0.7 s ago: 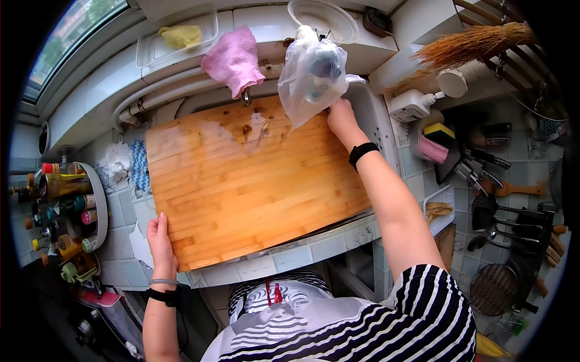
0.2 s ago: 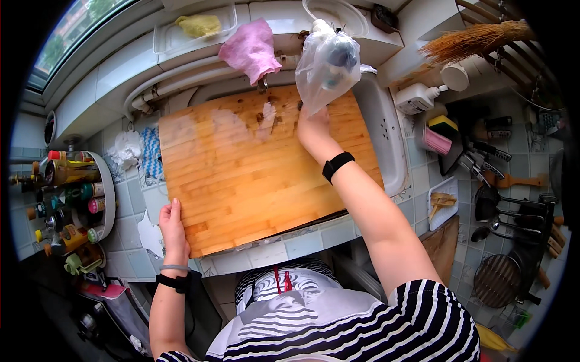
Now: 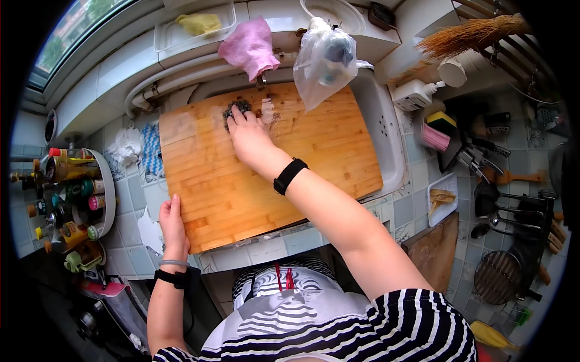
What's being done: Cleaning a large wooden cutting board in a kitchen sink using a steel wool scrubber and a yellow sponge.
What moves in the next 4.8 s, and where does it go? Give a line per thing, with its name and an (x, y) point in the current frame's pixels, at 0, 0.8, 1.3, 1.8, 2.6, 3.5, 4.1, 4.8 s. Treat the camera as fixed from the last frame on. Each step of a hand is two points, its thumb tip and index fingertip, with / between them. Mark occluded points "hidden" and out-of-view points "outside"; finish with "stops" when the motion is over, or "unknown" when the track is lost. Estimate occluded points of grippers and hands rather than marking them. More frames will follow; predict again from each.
large wooden cutting board: (269, 167) (265, 164) (270, 161) (267, 142) (267, 147) stops
steel wool scrubber: (237, 110) (347, 136) (370, 134) (365, 120) (302, 111) (263, 102) (273, 141) (275, 174)
left hand: (174, 196)/(179, 202) (173, 195)/(177, 202) (174, 195)/(180, 203) (175, 173)/(181, 184) (179, 171)/(184, 181) (182, 168)/(186, 179) (181, 170)/(186, 180) (178, 170)/(184, 181)
right hand: (240, 136)/(234, 117) (350, 146)/(346, 133) (371, 126)/(370, 128) (365, 112)/(368, 111) (306, 122)/(306, 107) (264, 114)/(264, 104) (273, 154)/(267, 138) (281, 187)/(275, 179)

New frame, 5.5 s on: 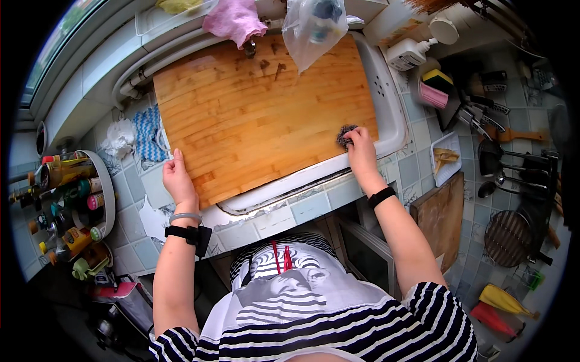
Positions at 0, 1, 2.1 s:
steel wool scrubber: (347, 137) (337, 80) (367, 112)
right hand: (342, 145)/(340, 139) (339, 87)/(335, 76) (371, 119)/(369, 112)

